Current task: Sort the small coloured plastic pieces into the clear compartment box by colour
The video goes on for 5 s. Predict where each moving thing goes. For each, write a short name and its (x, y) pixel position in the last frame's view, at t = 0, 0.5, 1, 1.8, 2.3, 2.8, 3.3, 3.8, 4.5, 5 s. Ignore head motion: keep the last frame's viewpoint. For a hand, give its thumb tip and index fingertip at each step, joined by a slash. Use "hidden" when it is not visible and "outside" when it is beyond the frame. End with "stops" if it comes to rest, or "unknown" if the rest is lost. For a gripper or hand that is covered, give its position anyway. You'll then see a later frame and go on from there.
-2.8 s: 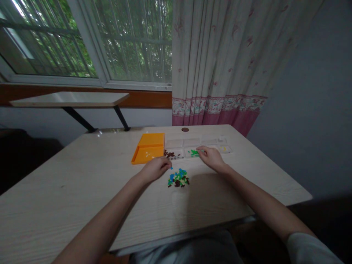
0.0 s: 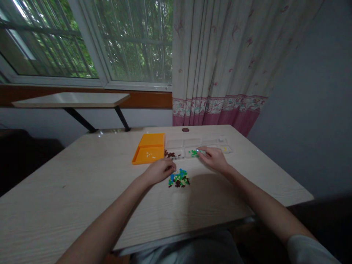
small blue plastic piece: (197, 150) (210, 148) hidden hidden hidden hidden hidden hidden hidden hidden
small blue plastic piece: hidden (173, 170) (174, 169) (184, 168) (189, 160) (195, 156) (196, 155) (207, 145) (211, 147) hidden
left hand: (175, 169)/(176, 171) (171, 169)/(173, 170) (174, 169)/(175, 171) (183, 170)/(183, 170) (178, 170)/(180, 172) (174, 168)/(176, 170) (170, 167)/(173, 168) (172, 168)/(177, 168) (173, 169)/(174, 171) (173, 168)/(175, 170)
right hand: (199, 153)/(197, 150) (212, 149)/(211, 148) (195, 162)/(192, 162) (186, 171)/(184, 169) (191, 163)/(190, 162) (197, 157)/(195, 156) (198, 157)/(196, 156) (209, 147)/(207, 145) (213, 146)/(212, 146) (201, 155)/(198, 154)

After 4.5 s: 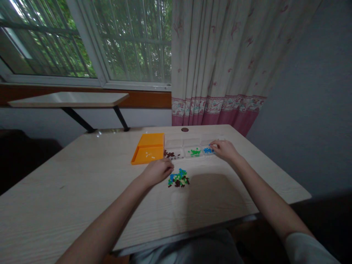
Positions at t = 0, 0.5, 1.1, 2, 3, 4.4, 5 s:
small blue plastic piece: hidden hidden (183, 166) (194, 155) (205, 144) hidden hidden
small blue plastic piece: hidden hidden hidden hidden (175, 168) (180, 167) (183, 167)
left hand: (172, 169)/(173, 171) (173, 168)/(174, 170) (182, 167)/(182, 168) (175, 168)/(177, 169) (174, 169)/(175, 169) (178, 168)/(179, 166) (181, 168)/(182, 167)
right hand: (212, 146)/(211, 145) (200, 154)/(198, 154) (186, 168)/(184, 167) (195, 157)/(194, 156) (208, 147)/(206, 146) (187, 170)/(184, 165) (186, 169)/(184, 166)

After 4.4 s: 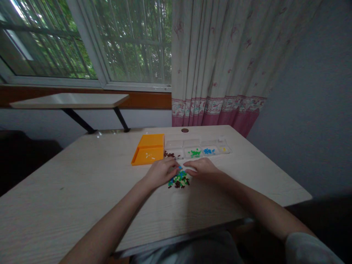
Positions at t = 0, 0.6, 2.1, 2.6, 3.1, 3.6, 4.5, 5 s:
small blue plastic piece: (180, 168) (183, 168) (199, 149) (212, 148) hidden hidden hidden hidden
small green plastic piece: hidden hidden hidden hidden (182, 166) (183, 166) (191, 157) (194, 156)
right hand: (187, 171)/(184, 165) (186, 170)/(184, 167) (202, 151)/(199, 148) (213, 149)/(212, 148) (193, 162)/(190, 157) (185, 168)/(183, 165) (193, 160)/(190, 157) (196, 158)/(193, 156)

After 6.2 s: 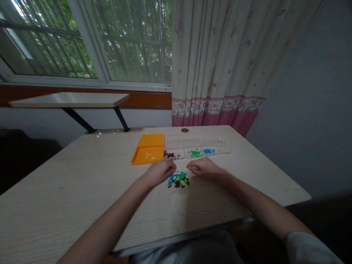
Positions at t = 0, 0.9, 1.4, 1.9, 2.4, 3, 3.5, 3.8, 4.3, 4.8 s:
small blue plastic piece: hidden (187, 164) (192, 156) (195, 154) (212, 148) (211, 147) hidden hidden hidden hidden
small green plastic piece: hidden hidden hidden hidden hidden hidden (182, 166) (182, 166) (191, 158) (195, 155)
left hand: (174, 170)/(176, 171) (175, 166)/(178, 166) (174, 169)/(177, 170) (173, 168)/(174, 168) (173, 169)/(174, 169) (174, 169)/(174, 169) (181, 167)/(181, 167) (182, 168)/(182, 168) (173, 167)/(171, 170) (170, 172)/(174, 175)
right hand: (191, 168)/(188, 168) (188, 166)/(187, 165) (195, 158)/(193, 156) (197, 156)/(195, 155) (214, 147)/(212, 147) (213, 146)/(212, 146) (187, 168)/(184, 167) (187, 169)/(184, 168) (193, 160)/(191, 160) (197, 157)/(195, 156)

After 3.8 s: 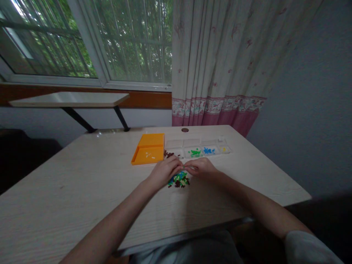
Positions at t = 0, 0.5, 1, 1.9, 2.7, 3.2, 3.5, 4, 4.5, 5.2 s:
small green plastic piece: (183, 166) (191, 158) (195, 155) (198, 149) hidden hidden hidden hidden hidden hidden
small orange-yellow plastic piece: hidden hidden hidden hidden (183, 166) (183, 166) (183, 167) (183, 166) (195, 155) (204, 147)
left hand: (182, 168)/(182, 167) (173, 167)/(171, 170) (170, 172)/(174, 175) (170, 170)/(174, 173) (182, 166)/(182, 166) (183, 167)/(183, 167) (183, 167)/(183, 168) (183, 168)/(184, 169) (170, 171)/(171, 174) (172, 173)/(172, 176)
right hand: (187, 169)/(184, 168) (193, 160)/(191, 160) (198, 157)/(195, 156) (200, 151)/(198, 150) (185, 168)/(184, 167) (186, 168)/(185, 167) (185, 168)/(184, 167) (186, 168)/(184, 167) (196, 157)/(195, 156) (206, 148)/(205, 146)

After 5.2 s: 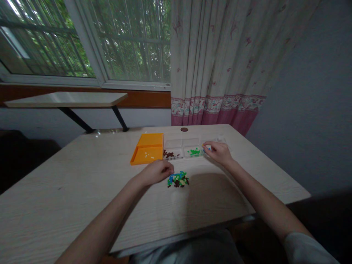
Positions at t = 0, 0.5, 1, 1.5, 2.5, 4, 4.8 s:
small orange-yellow plastic piece: (203, 146) (226, 144) hidden hidden hidden hidden hidden
small blue plastic piece: hidden hidden hidden (179, 167) (184, 170) (211, 146) hidden
left hand: (172, 172)/(171, 176) (171, 172)/(172, 175) (170, 171)/(170, 173) (177, 167)/(179, 168) (182, 170)/(183, 171) (166, 176)/(171, 177) (181, 170)/(181, 171)
right hand: (205, 147)/(204, 146) (227, 144)/(227, 145) (224, 140)/(224, 141) (189, 166)/(186, 163) (186, 170)/(185, 170) (213, 145)/(211, 145) (185, 170)/(183, 168)

